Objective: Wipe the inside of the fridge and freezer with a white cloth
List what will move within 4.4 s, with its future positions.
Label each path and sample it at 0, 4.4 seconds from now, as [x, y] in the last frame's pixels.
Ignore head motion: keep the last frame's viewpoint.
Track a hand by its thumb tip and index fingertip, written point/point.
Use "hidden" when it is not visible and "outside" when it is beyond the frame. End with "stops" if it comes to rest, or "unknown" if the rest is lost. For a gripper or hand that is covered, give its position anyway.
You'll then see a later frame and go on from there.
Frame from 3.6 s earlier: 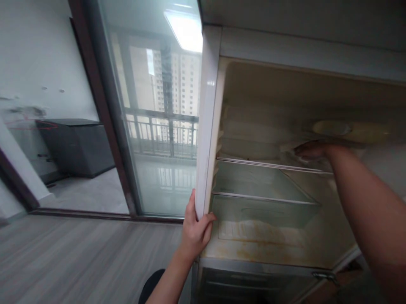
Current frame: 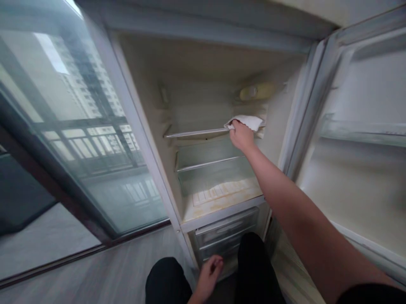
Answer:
white cleaning cloth: [246, 123] [212, 124]
left hand: [225, 260]/[224, 264] [171, 187]/[153, 176]
right hand: [233, 129]/[231, 126] [214, 127]/[212, 131]

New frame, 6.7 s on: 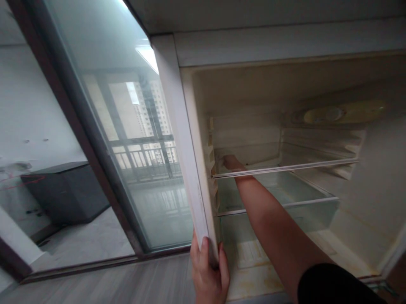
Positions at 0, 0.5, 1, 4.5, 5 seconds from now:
white cleaning cloth: hidden hidden [323, 172] [217, 185] [310, 152]
left hand: [216, 245]/[203, 242] [217, 243]/[203, 241] [218, 243]/[201, 240] [221, 243]/[205, 239] [224, 241]/[204, 238]

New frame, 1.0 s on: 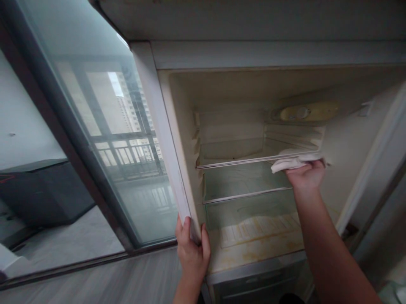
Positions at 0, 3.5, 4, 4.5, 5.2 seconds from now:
white cleaning cloth: [293, 163] [196, 173] [278, 145] [333, 126] [303, 159]
right hand: [315, 157]/[307, 152] [191, 179]/[184, 160] unknown

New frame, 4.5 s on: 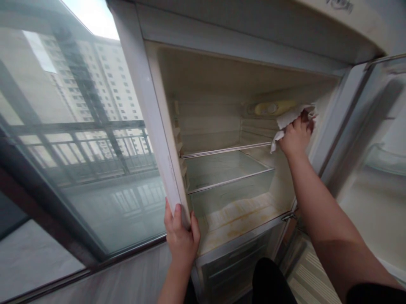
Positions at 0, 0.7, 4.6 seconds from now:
white cleaning cloth: [292, 121] [272, 147] hidden
right hand: [283, 135]/[286, 127] [263, 157]/[261, 144] unknown

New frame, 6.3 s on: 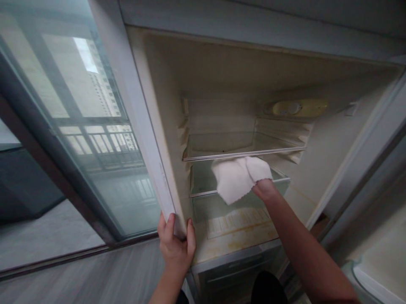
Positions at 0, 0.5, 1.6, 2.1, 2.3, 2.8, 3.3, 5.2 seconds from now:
white cleaning cloth: hidden hidden [235, 258] [249, 259] [235, 231] [217, 196] [224, 201] [240, 147]
left hand: [190, 220]/[170, 218] [195, 229]/[184, 225] [231, 264]/[243, 245] outside/[276, 270] [211, 258]/[200, 255] [192, 225]/[176, 213] [191, 226]/[176, 212] unknown

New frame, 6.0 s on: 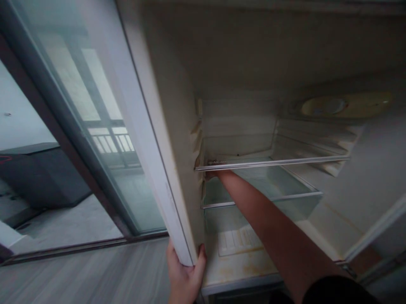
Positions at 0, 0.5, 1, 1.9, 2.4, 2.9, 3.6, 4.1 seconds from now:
white cleaning cloth: [250, 177] [241, 205] [291, 196] hidden hidden [280, 183] [220, 202] [216, 183]

